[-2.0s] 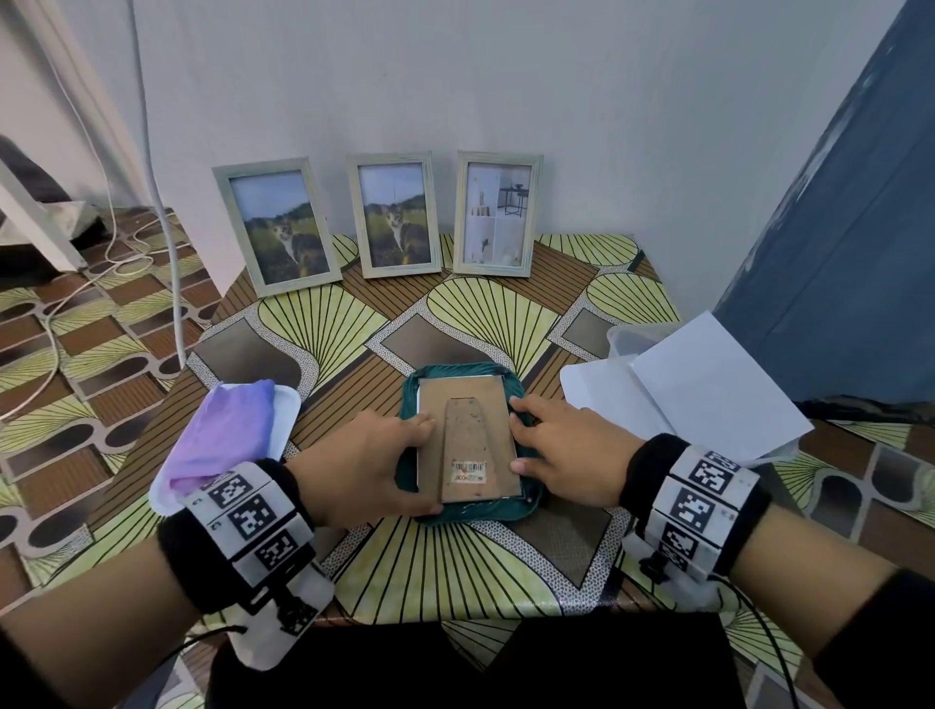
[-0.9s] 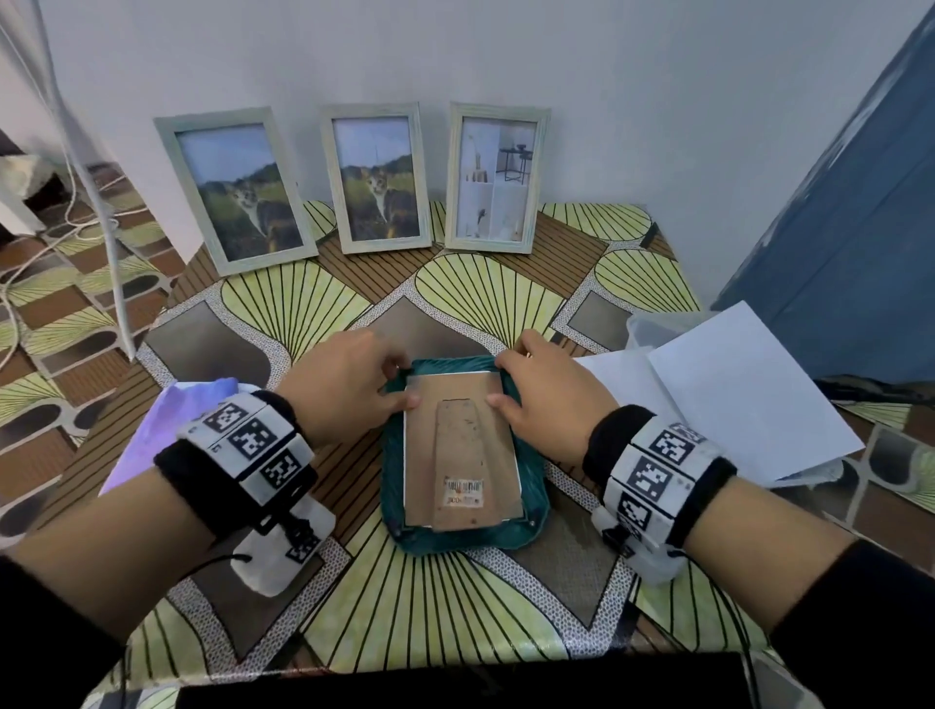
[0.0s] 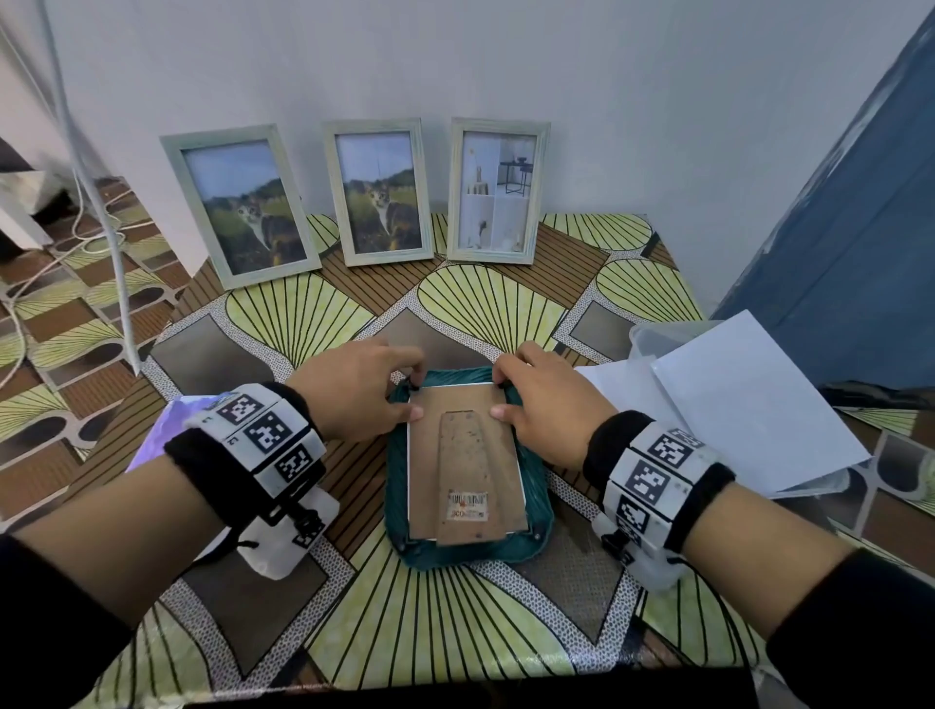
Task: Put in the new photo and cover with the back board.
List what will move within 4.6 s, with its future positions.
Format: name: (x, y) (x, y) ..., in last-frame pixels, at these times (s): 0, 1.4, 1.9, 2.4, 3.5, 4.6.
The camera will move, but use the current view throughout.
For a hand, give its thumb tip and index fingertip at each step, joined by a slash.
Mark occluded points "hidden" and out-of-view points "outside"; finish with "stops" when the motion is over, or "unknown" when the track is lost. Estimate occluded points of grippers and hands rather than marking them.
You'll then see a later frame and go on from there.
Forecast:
left hand: (423, 409)/(419, 386) (404, 556)/(414, 542) (403, 562)/(429, 544) (417, 564)/(427, 550) (414, 561)/(409, 555) (483, 576)/(471, 473)
right hand: (490, 406)/(495, 384) (507, 516)/(558, 537) (506, 519)/(553, 532) (516, 536)/(543, 534) (529, 526)/(525, 517) (542, 451)/(524, 443)

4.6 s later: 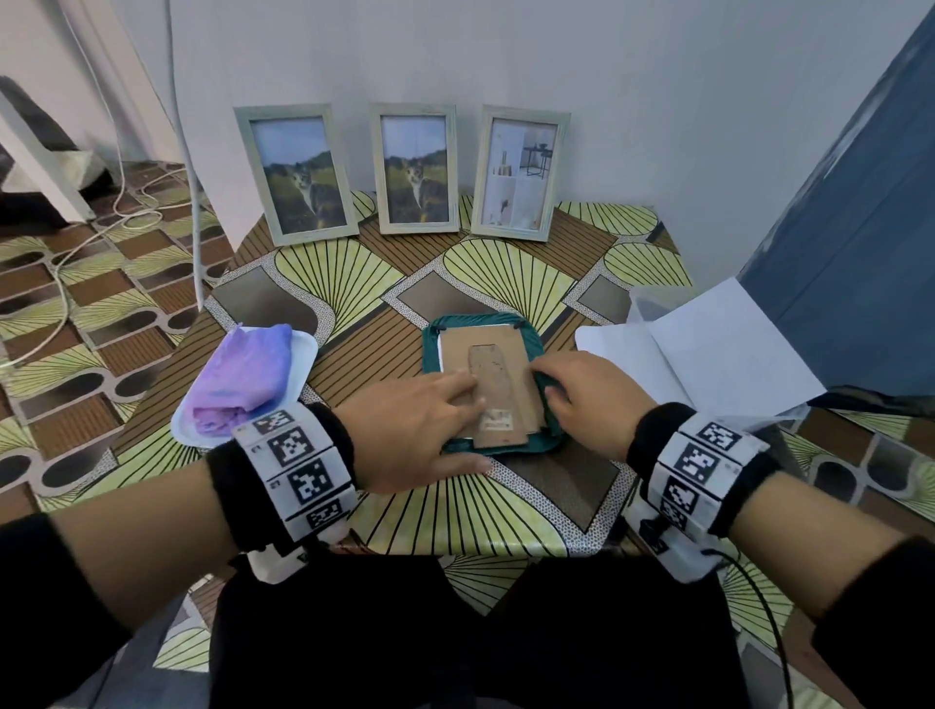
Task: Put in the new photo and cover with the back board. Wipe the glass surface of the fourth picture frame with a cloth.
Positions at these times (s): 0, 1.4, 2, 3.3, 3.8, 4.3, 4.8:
green picture frame: (491, 382) (442, 336) (433, 385) (428, 387) (465, 396) (470, 403) (477, 396)
purple cloth: (241, 376) (241, 376) (241, 376) (346, 315) (465, 364) (453, 388) (461, 374)
left hand: (496, 463)/(487, 398) (422, 334)/(427, 291) (355, 407)/(366, 389) (343, 334)/(361, 330) (493, 410)/(481, 379) (421, 433)/(431, 342) (437, 467)/(435, 346)
right hand: (548, 384)/(533, 380) (508, 362)/(505, 341) (471, 421)/(480, 368) (470, 403)/(471, 381) (507, 413)/(506, 403) (450, 383)/(459, 358) (472, 421)/(433, 376)

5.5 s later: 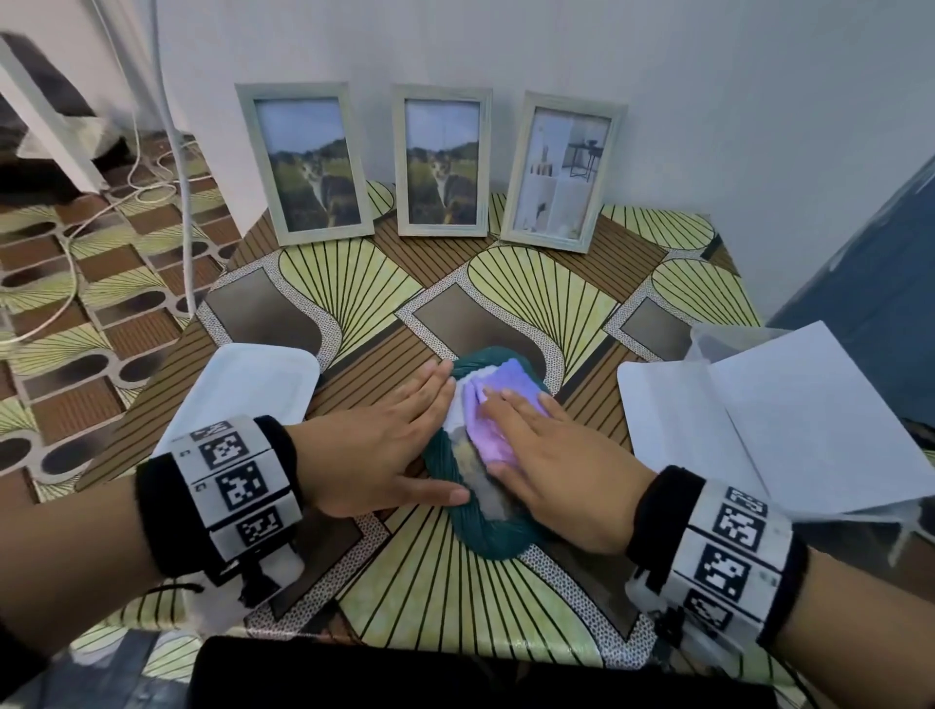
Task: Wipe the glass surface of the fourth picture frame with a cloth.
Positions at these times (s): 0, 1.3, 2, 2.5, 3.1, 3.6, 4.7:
purple cloth: (501, 411) (537, 478) (486, 400) (480, 458) (551, 450) (487, 396) (551, 474)
right hand: (486, 458)/(477, 397) (534, 527)/(501, 463) (473, 422)/(456, 376) (479, 490)/(440, 438) (552, 474)/(512, 432) (512, 435)/(455, 378) (564, 508)/(530, 476)

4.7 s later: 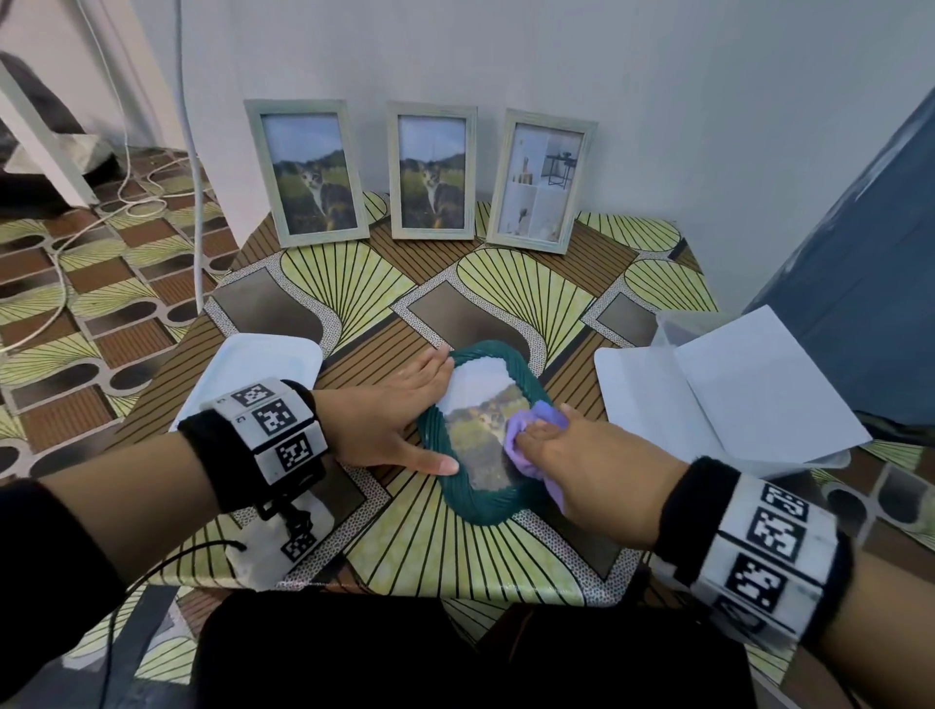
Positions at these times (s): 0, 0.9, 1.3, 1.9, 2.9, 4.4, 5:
green picture frame: (488, 431) (488, 439) (477, 437) (474, 431) (472, 427) (511, 335) (557, 311)
purple cloth: (536, 443) (484, 408) (485, 409) (489, 407) (273, 371) (256, 400) (256, 400)
left hand: (457, 470)/(455, 359) (452, 472)/(461, 357) (427, 452)/(469, 350) (493, 473)/(490, 392) (258, 424)/(268, 365) (447, 317)/(464, 266) (493, 275)/(517, 218)
right hand: (548, 468)/(517, 444) (480, 375)/(465, 349) (557, 470)/(524, 393) (512, 473)/(525, 392) (498, 468)/(516, 386) (611, 301)/(588, 286) (656, 249)/(604, 251)

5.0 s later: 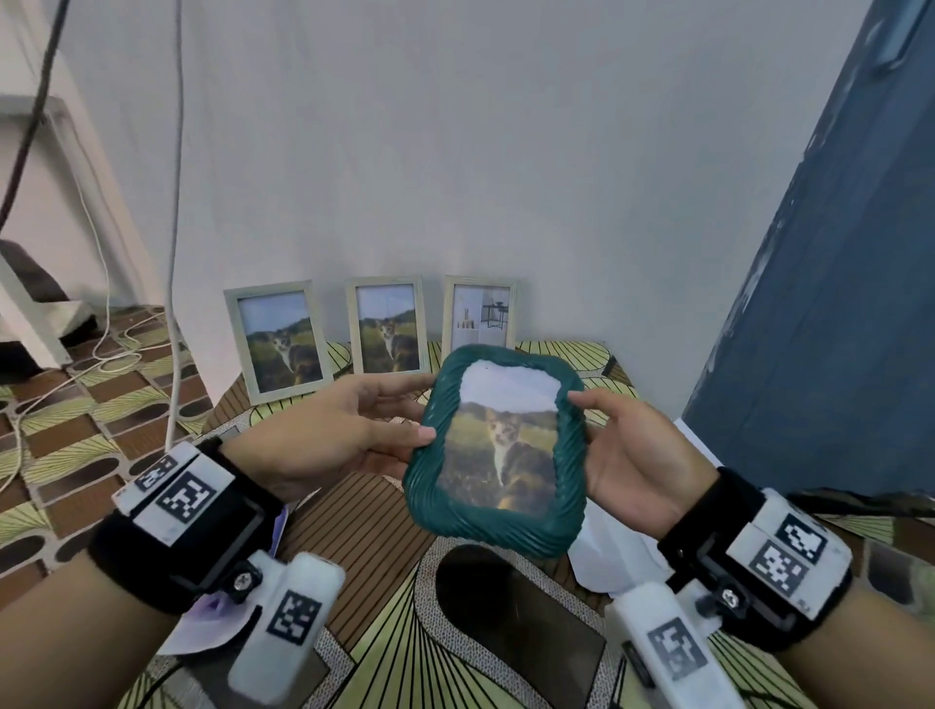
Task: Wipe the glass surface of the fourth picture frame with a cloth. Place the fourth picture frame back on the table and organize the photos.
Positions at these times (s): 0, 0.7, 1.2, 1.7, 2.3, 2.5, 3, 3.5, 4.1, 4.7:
green picture frame: (498, 449) (585, 330) (597, 323) (582, 339) stops
stack of white photo sheets: (614, 556) (614, 556) (614, 556) (614, 556) (614, 556) (614, 556) (614, 556) (612, 531) (622, 526) (502, 508)
clear plastic container: (639, 483) (639, 483) (639, 483) (639, 483) (639, 483) (639, 483) (639, 483) (652, 512) (701, 508) (640, 506)
single white photo sheet: (695, 443) (695, 443) (695, 443) (695, 443) (695, 443) (695, 443) (695, 443) (683, 498) (732, 494) (670, 483)
left hand: (431, 436)/(449, 382) (536, 306)/(541, 251) (565, 305)/(563, 263) (557, 334)/(549, 294) (566, 320)/(577, 282) (569, 294)/(571, 283) (589, 433)/(570, 395) (597, 519)/(581, 468) (595, 520)/(581, 460) (476, 500)/(491, 444)
right hand: (562, 397)/(524, 399) (646, 280)/(645, 236) (640, 290)/(637, 256) (618, 317)/(620, 286) (622, 305)/(640, 285) (634, 294)/(638, 285) (675, 398)/(665, 379) (714, 531)/(727, 460) (769, 552)/(767, 502) (711, 532)/(701, 474)

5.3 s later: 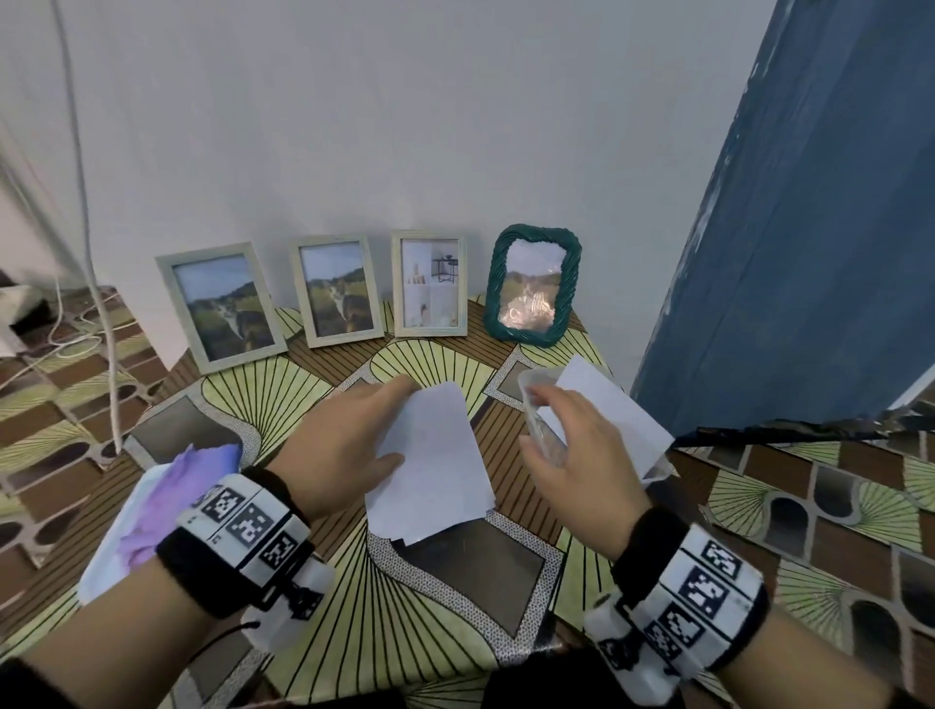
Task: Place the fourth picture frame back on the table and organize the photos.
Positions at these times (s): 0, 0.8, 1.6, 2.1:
stack of white photo sheets: (430, 462) (423, 396) (433, 415) (573, 346)
single white photo sheet: (617, 417) (596, 422) stops
left hand: (408, 455)/(417, 396) (381, 396)/(369, 337) (395, 409)/(368, 350) (506, 374)/(487, 317)
right hand: (519, 429)/(521, 380) (448, 376)/(434, 349) (463, 422)/(452, 375) (623, 338)/(593, 284)

